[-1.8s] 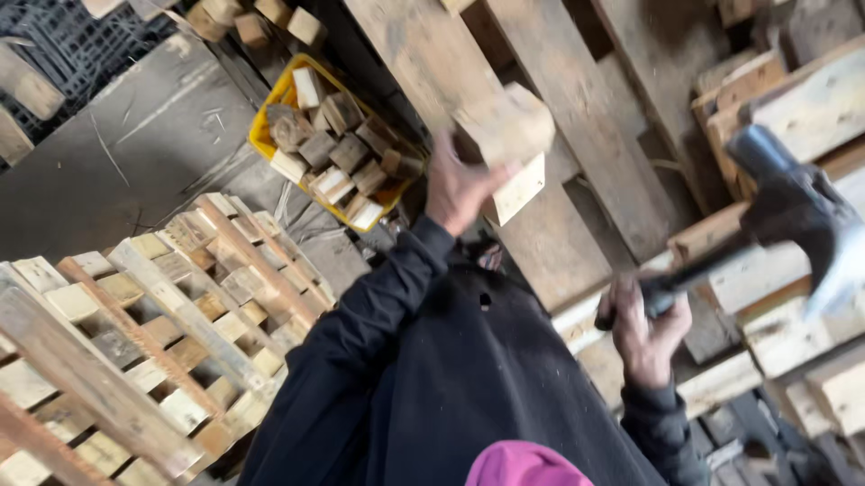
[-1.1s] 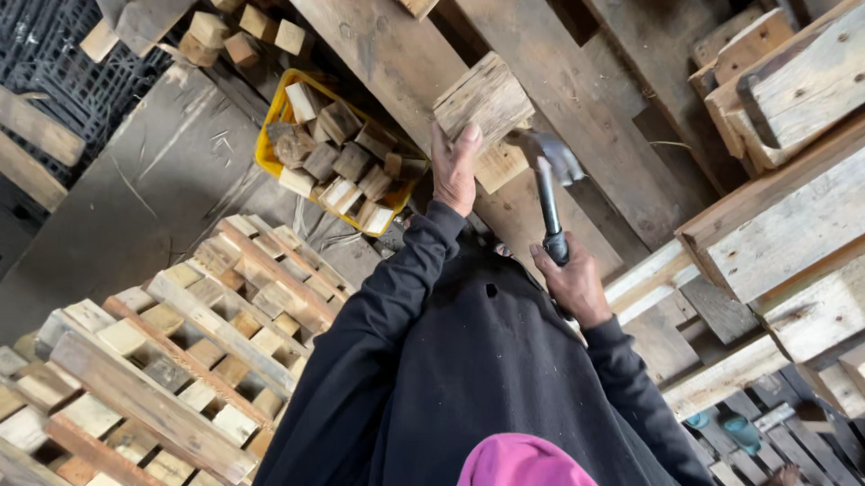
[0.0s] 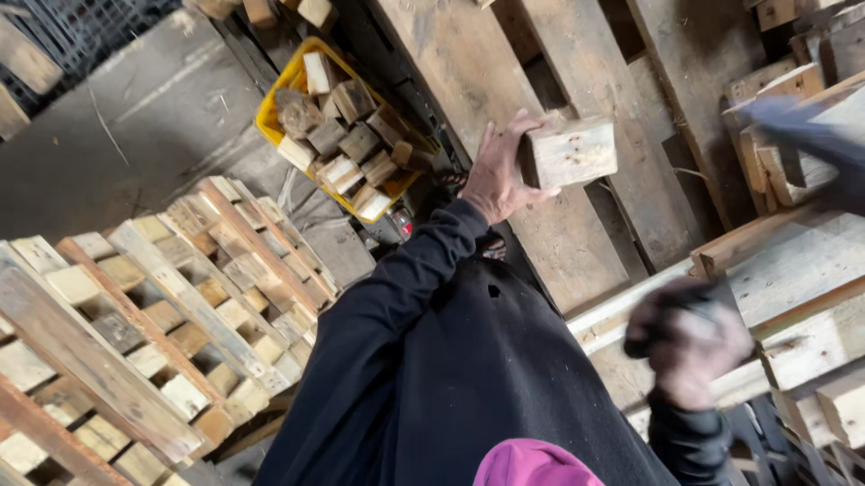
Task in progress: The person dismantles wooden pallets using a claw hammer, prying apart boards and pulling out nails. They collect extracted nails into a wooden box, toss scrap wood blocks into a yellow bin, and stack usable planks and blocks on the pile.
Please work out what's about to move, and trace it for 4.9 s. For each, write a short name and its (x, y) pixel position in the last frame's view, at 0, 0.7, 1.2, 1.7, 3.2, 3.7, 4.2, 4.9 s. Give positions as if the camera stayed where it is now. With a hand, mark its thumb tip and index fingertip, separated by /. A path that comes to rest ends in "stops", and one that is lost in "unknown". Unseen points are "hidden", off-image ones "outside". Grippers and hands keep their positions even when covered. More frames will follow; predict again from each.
claw hammer: (791, 203) (800, 390) (789, 336) (632, 213) hidden (580, 228) (576, 227) (634, 195)
weathered pale wood block: (569, 153) (570, 146) (574, 145) (592, 108) outside outside hidden hidden
cream wood block with nail stains: hidden hidden hidden hidden outside outside outside (598, 89)
left hand: (561, 197)/(537, 120) (556, 185)/(531, 120) (560, 184)/(537, 119) (583, 143)/(569, 72) outside outside unknown
right hand: (686, 303)/(666, 296) (662, 305)/(658, 304) (699, 307)/(668, 274) (609, 268)/(594, 279) unknown

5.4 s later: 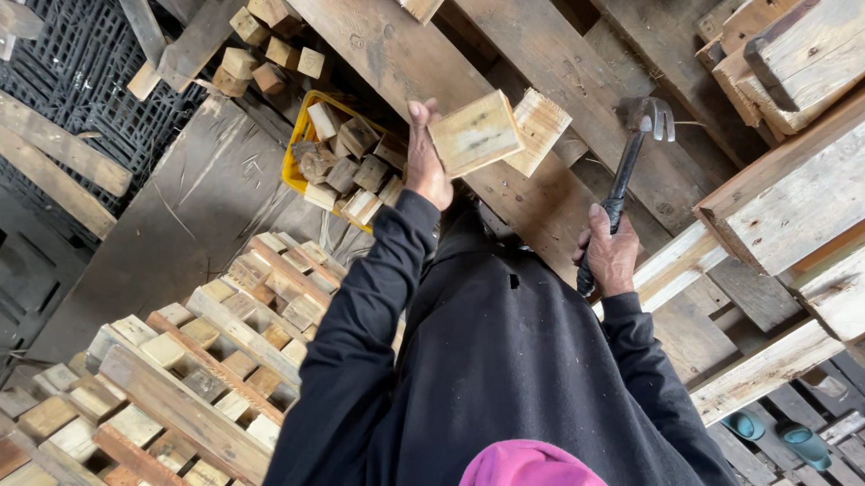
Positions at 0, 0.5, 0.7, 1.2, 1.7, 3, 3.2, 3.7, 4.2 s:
claw hammer: (629, 162) (628, 160) (629, 160) (628, 162) (799, 302) (588, 192) (658, 197) (576, 189) (588, 155)
cream wood block with nail stains: (474, 134) (478, 112) (492, 95) (524, 137) (520, 126) (509, 141) (493, 119) (498, 158) (498, 134)
left hand: (405, 108)/(442, 98) (494, 144)/(440, 106) (485, 117)/(447, 92) (520, 179)/(482, 119) (541, 164)/(497, 102) (528, 176)/(492, 117) (512, 147)/(477, 104) (456, 142)/(493, 161) (434, 103)/(502, 159)
right hand: (596, 206)/(596, 220) (593, 207)/(595, 219) (593, 208)/(595, 220) (593, 210)/(595, 223) (712, 324)/(687, 294) (596, 264)/(594, 270) (626, 270)/(612, 277) (584, 249)/(577, 265) (587, 214)/(572, 239)

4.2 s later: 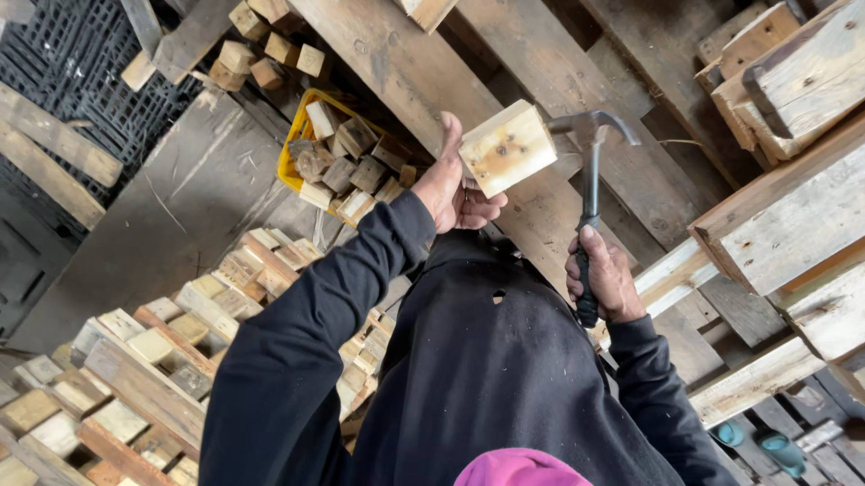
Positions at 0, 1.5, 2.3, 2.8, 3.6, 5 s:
claw hammer: (591, 169) (753, 231) (791, 324) (794, 328) (807, 153) (607, 174)
cream wood block with nail stains: (507, 149) (531, 139) (539, 141) (544, 140) (564, 135) (552, 138)
left hand: (441, 111)/(506, 168) (525, 181)/(490, 116) (527, 182)/(491, 125) (526, 181)/(495, 120) (544, 182)/(517, 118) (537, 188)/(508, 119)
right hand: (588, 227)/(572, 250) (626, 300)/(614, 284) (787, 350)/(754, 319) (773, 277)/(712, 276) (704, 314)/(681, 297) (598, 262)/(596, 274)

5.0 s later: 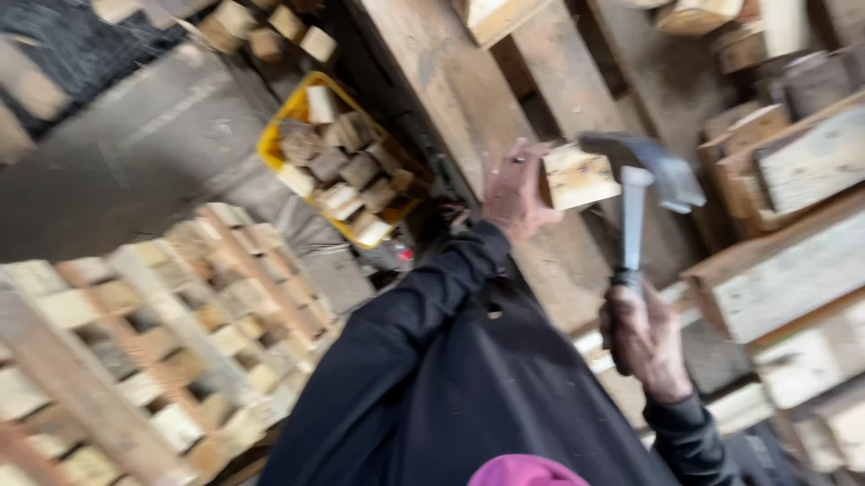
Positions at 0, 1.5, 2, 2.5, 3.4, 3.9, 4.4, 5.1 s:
claw hammer: (632, 216) (569, 275) (572, 263) (608, 245) (792, 392) (810, 378) (820, 413) (827, 383)
cream wood block with nail stains: (578, 175) outside outside hidden hidden hidden hidden hidden
gray-sided wood block with nails: hidden hidden outside (582, 115) (564, 183) stops
left hand: (556, 218)/(546, 149) (809, 25)/outside outside (562, 144)/(553, 50) (545, 219)/(537, 156) stops
right hand: (614, 292)/(604, 304) (554, 295)/(547, 310) (555, 290)/(547, 305) (586, 278)/(564, 293) (783, 413)/(741, 357) (777, 395)/(743, 369) (795, 381)/(757, 371) (751, 355)/(705, 335)

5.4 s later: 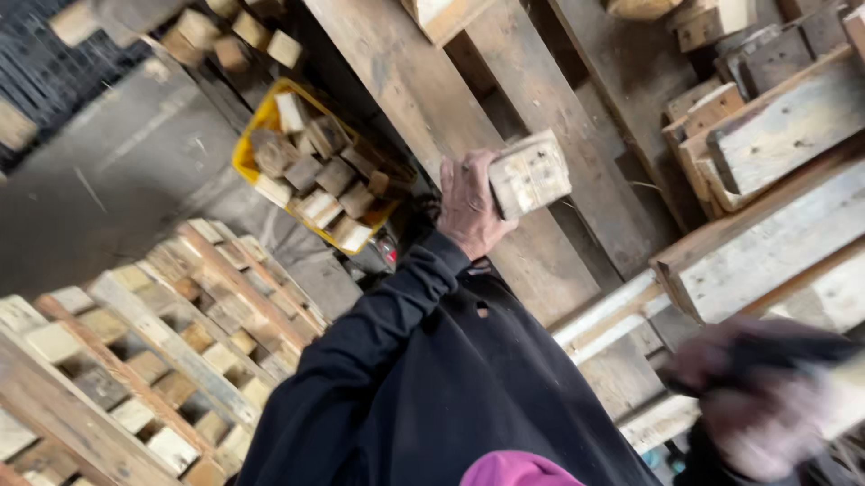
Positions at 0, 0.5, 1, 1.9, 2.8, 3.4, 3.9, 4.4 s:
claw hammer: (784, 354) (800, 394) (812, 356) (587, 197) (583, 230) (541, 198) (542, 192) (731, 219)
gray-sided wood block with nails: (528, 175) (527, 174) (525, 172) (528, 173) (486, 149) (473, 178) (484, 149) (495, 152)
left hand: (520, 214)/(498, 150) (515, 210)/(493, 151) (517, 213)/(492, 146) (521, 213)/(494, 146) (493, 189)/(440, 128) (422, 159)/(448, 161) (450, 124)/(419, 129) (498, 196)/(462, 135)
right hand: (726, 353)/(689, 329) (797, 365)/(745, 336) (787, 339)/(759, 317) (597, 282)/(590, 276) (561, 286)/(555, 284) (545, 258)/(540, 269) (545, 245)/(538, 260) (663, 311)/(630, 290)

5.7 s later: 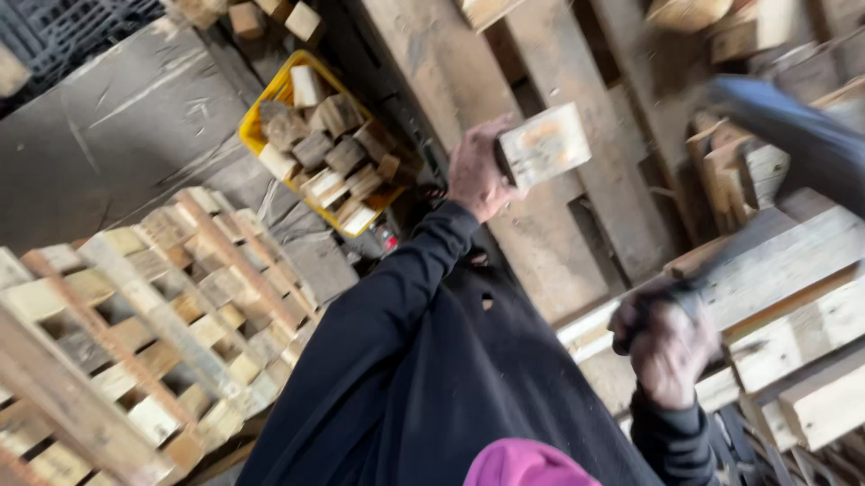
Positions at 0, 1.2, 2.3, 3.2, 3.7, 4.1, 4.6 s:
claw hammer: (764, 223) (599, 203) (637, 225) (582, 240) (599, 225) (608, 210) (618, 220)
gray-sided wood block with nails: (542, 146) (560, 131) (503, 92) (572, 57) stops
tan wood block with ring grain: (689, 14) (689, 14) (689, 14) (731, 48) (609, 91) (503, 168) (547, 158)
left hand: (530, 192)/(509, 124) (531, 174)/(511, 116) (524, 115)/(511, 89) (722, 79)/(768, 29) (591, 58)/(590, 56) (507, 155)/(485, 134) (553, 154)/(545, 102)
right hand: (660, 301)/(631, 295) (611, 251)/(617, 268) (605, 277)/(585, 286) (564, 270)/(556, 285) (575, 258)/(566, 276) (574, 249)/(568, 265) (583, 267)/(578, 279)

